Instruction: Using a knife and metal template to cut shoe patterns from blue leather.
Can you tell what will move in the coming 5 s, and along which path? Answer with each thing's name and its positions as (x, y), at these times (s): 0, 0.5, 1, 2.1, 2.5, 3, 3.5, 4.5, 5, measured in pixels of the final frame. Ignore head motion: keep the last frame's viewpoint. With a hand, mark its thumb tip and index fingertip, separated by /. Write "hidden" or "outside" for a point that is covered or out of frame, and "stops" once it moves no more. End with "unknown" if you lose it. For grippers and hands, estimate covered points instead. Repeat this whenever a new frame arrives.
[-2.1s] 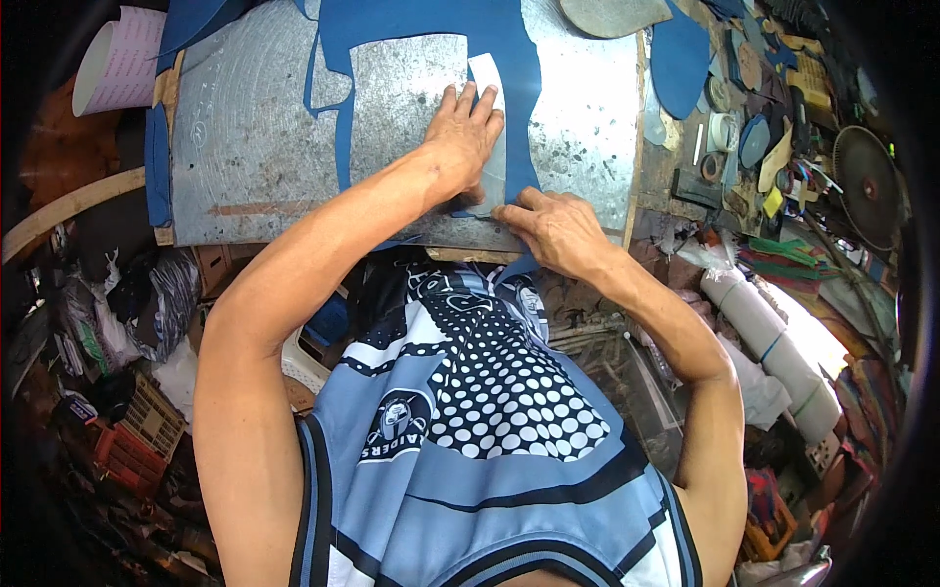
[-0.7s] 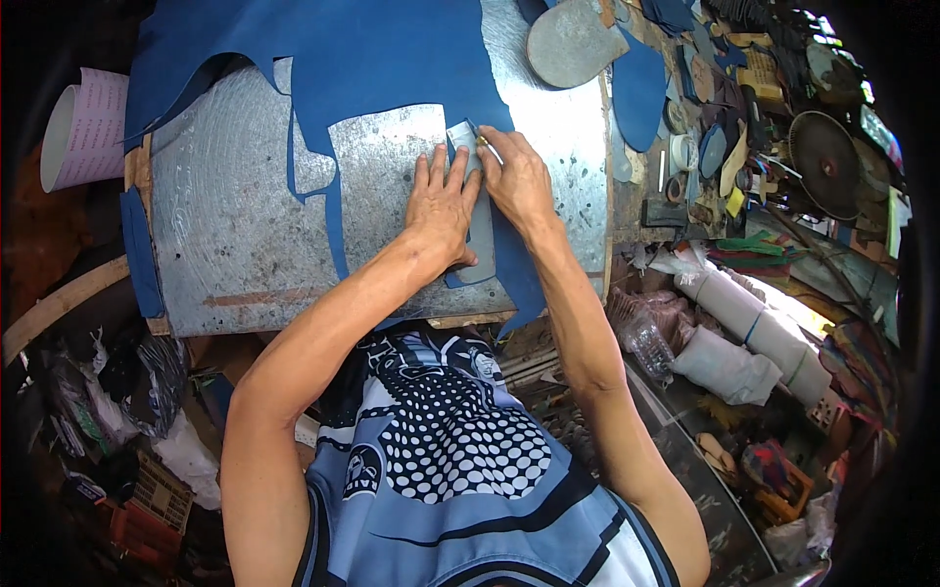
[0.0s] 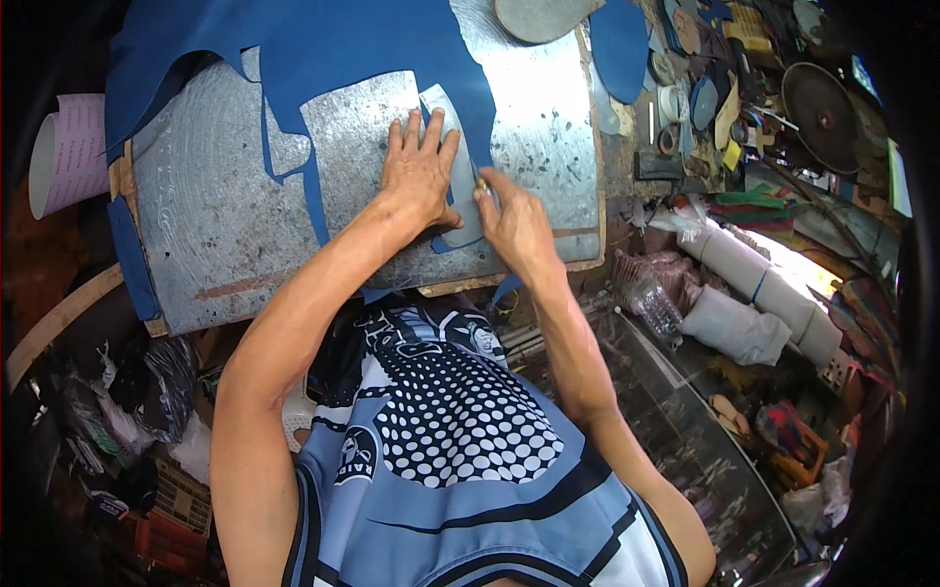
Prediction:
cutting knife: (479, 181) (526, 203) (446, 85) (460, 78) (506, 85) (513, 226) (506, 225) (510, 216) (523, 235)
curved metal strip template: (460, 169) (460, 168) (460, 169) (460, 169) (458, 171) (453, 163) (453, 163) (457, 157) (300, 162)
left hand: (453, 224)/(451, 131) (452, 211)/(450, 127) (459, 206)/(450, 121) (459, 207)/(449, 123) (458, 203)/(446, 121) (431, 198)/(412, 172) (416, 188)/(418, 171) (464, 204)/(441, 172) (275, 235)/(283, 194)
right hand: (484, 193)/(486, 175) (524, 214)/(528, 189) (455, 87)/(441, 77) (474, 74)/(462, 69) (504, 100)/(503, 90) (501, 206)/(492, 201) (492, 203)/(485, 200) (497, 197)/(490, 193) (521, 190)/(514, 188)

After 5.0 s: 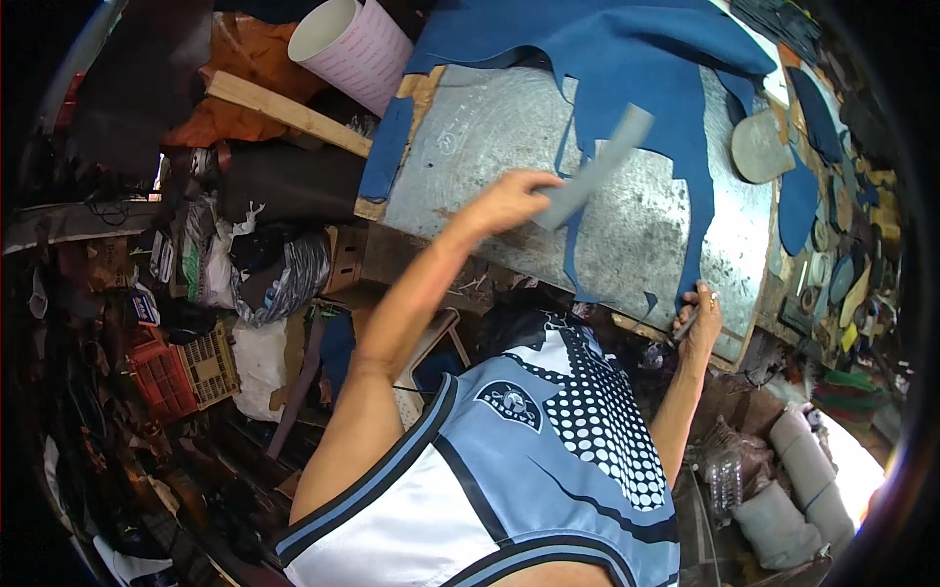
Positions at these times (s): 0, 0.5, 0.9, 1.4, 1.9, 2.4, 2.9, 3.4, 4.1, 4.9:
cutting knife: (689, 323) (700, 324) (704, 326) (697, 310) (689, 325) (780, 275) (774, 264) (778, 261) (795, 262) (794, 259)
curved metal strip template: (599, 169) (399, 147) (401, 145) (394, 139) (407, 148) stops
left hand: (545, 205)/(561, 186) (376, 176)/(386, 165) (391, 176)/(381, 160) (389, 178)/(366, 166) (561, 203)/(543, 158) (686, 273)/(683, 226) (679, 273)/(676, 228) (687, 273)/(682, 227) (687, 269)/(686, 225) (690, 263)/(690, 227)
right hand: (703, 285)/(696, 285) (714, 289)/(706, 289) (720, 290)/(712, 291) (698, 286)/(690, 291) (698, 293)/(690, 293) (769, 270)/(786, 271) (765, 265)/(781, 264) (766, 259)/(784, 261) (789, 249)/(797, 263) (780, 263)/(791, 257)

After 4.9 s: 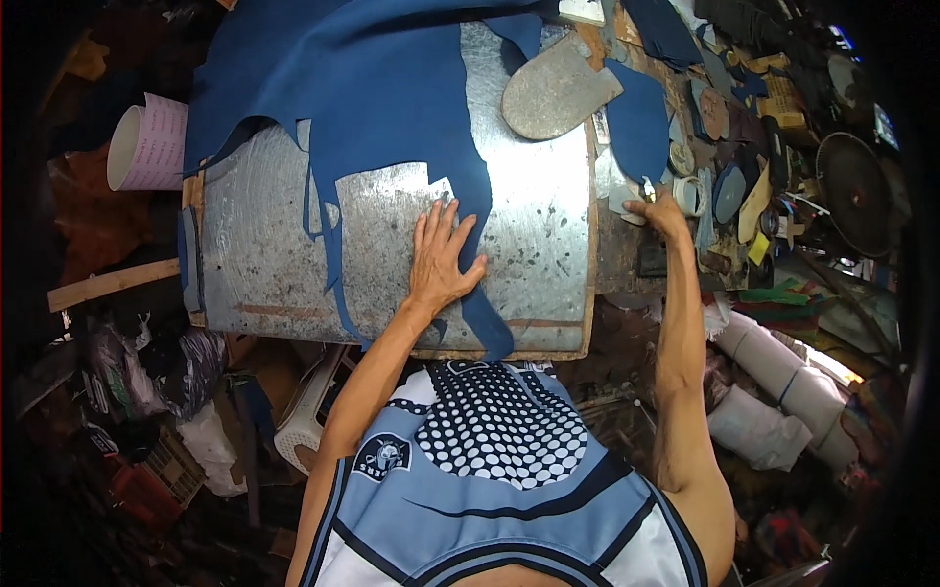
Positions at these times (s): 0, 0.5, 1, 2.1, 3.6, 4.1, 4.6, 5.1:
cutting knife: (649, 192) (686, 306) (504, 262) (560, 425) (503, 308) (532, 317) (511, 362) (504, 365)
large blue leather hide: (360, 81) (360, 81) (349, 64) (372, 101) (372, 101) (372, 101) (375, 77) (374, 73)
curved metal template with tan labeled back: hidden (656, 263) (472, 204) (527, 378) (494, 261) (519, 276) (507, 325) (508, 327)
left hand: (483, 258)/(472, 218) (340, 185)/(327, 169) (337, 177)/(318, 156) (272, 297)/(271, 285) (320, 166)/(322, 168) (316, 149)/(313, 163) (195, 155)/(191, 170) (189, 163)/(195, 164)
right hand: (628, 204)/(647, 190) (659, 299)/(662, 299) (487, 234)/(494, 239) (540, 420)/(548, 417) (484, 310)/(520, 279) (515, 318)/(536, 308) (489, 363)/(495, 361) (482, 358)/(489, 350)

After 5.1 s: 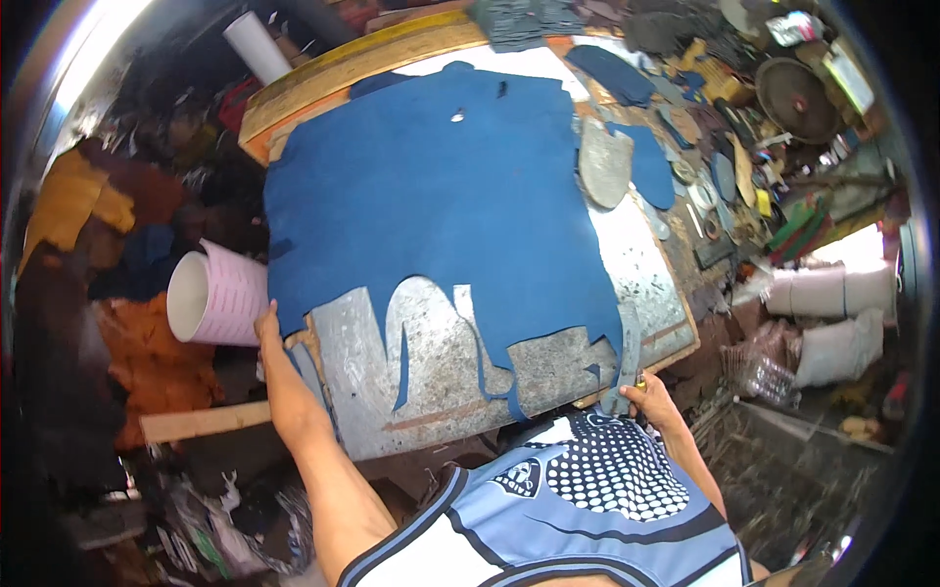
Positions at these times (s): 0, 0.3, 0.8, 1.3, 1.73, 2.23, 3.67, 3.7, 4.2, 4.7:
cutting knife: (640, 386) (690, 379) (711, 379) (702, 394) (679, 402) (700, 415) (646, 257) (645, 257) (645, 271) (681, 308)
large blue leather hide: (433, 198) (430, 204) (460, 247) (504, 253) (458, 264) (477, 279) (462, 281) stops
curved metal template with tan labeled back: (630, 355) (688, 339) (701, 349) (701, 369) (673, 372) (707, 380) (648, 230) (649, 230) (667, 256) (677, 271)
large U-shaped notched template, metal with tan back: (605, 163) (605, 163) (605, 163) (605, 163) (605, 163) (605, 163) (597, 170) (590, 173) (561, 148) (518, 211)
left hand: (275, 307)/(278, 310) (256, 271)/(248, 272) (297, 317)/(281, 312) (321, 287)/(294, 271) (278, 270)/(255, 268) (304, 295)/(275, 287) (551, 216)/(552, 221) (542, 218)/(542, 223) (515, 209)/(512, 210) (488, 304)/(480, 288)
right hand: (622, 389)/(622, 382) (671, 376)/(674, 366) (695, 383)/(697, 375) (686, 392)/(688, 390) (662, 399)/(666, 398) (686, 405)/(689, 404) (648, 257)/(645, 255) (647, 262)/(643, 258) (647, 278)/(642, 274) (674, 299)/(677, 286)

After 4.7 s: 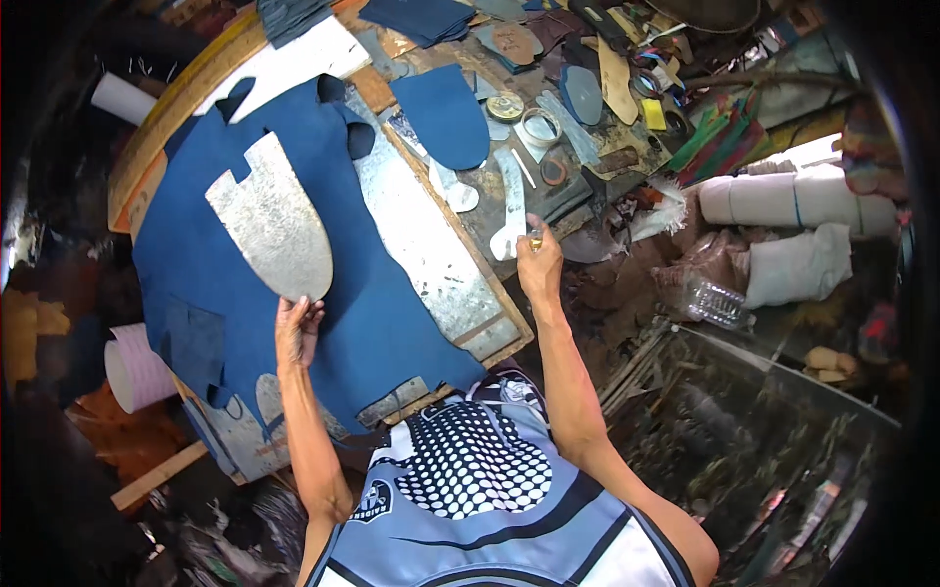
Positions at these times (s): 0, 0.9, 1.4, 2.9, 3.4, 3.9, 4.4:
cutting knife: (535, 242) (480, 202) (512, 289) (421, 313) (537, 350) (449, 342) (415, 325)
curved metal template with tan labeled back: (514, 203) (512, 152) stops
large U-shaped notched template, metal with tan back: (273, 220) (261, 285) (262, 283) (335, 252) (487, 248) (347, 297) (325, 329)
U-shaped blue leather piece: (444, 116) (439, 127) (430, 223) hidden (382, 256) stops
left hand: (304, 296)/(299, 280) (292, 352)/(286, 339) (291, 352)/(285, 343) (300, 329)/(291, 308) (427, 397)/(437, 378) (449, 447)/(457, 418) (350, 386)/(338, 373)
right hand: (520, 235)/(527, 216) (466, 174)/(478, 164) (495, 292)/(508, 263) (389, 263)/(385, 232) (539, 308)/(542, 275) (412, 312)/(422, 278) (382, 315)/(381, 291)

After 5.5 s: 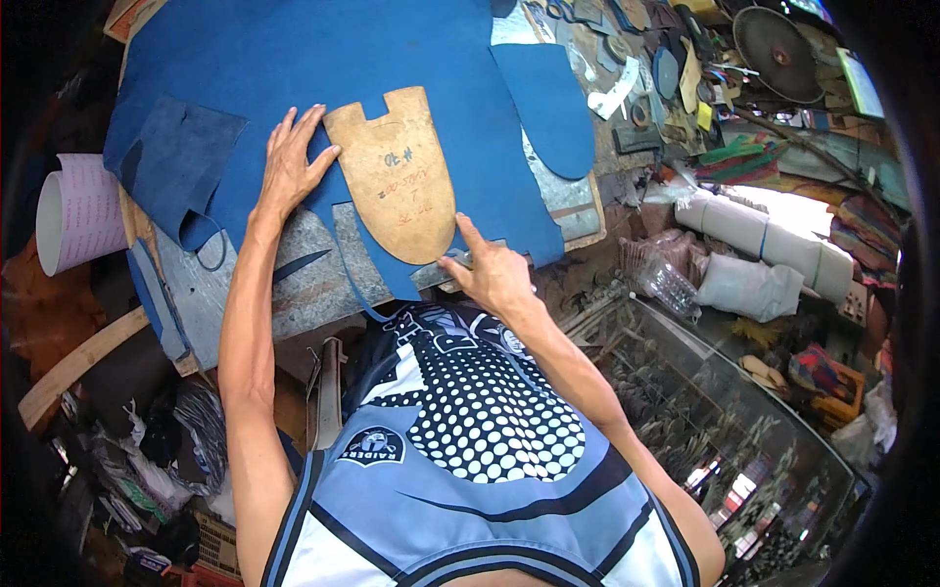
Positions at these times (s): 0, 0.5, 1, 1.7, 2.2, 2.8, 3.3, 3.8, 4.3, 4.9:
cutting knife: hidden hidden hidden (495, 242) (503, 243) (619, 248) (561, 273) (580, 263) (491, 201) (475, 220)
large U-shaped notched template, metal with tan back: (397, 176) (398, 176) (402, 178) (448, 158) (463, 144) (531, 229) (552, 166) (540, 165) (405, 177) (401, 188)
left hand: (334, 147)/(321, 107) (340, 152)/(326, 112) (343, 148)/(331, 113) (408, 60)/(396, 48) (403, 53)/(407, 36) (460, 288)/(468, 268) (501, 260)/(498, 218) (235, 173)/(213, 162) (406, 285)/(387, 267) (388, 290)/(382, 277)
right hand: (447, 262)/(465, 216) (444, 263)/(464, 213) (449, 261)/(470, 214) (466, 251)/(492, 205) (477, 244)/(496, 208) (624, 205)/(623, 188) (569, 226)/(568, 203) (573, 223)/(573, 199) (464, 199)/(462, 176) (466, 227)/(464, 191)

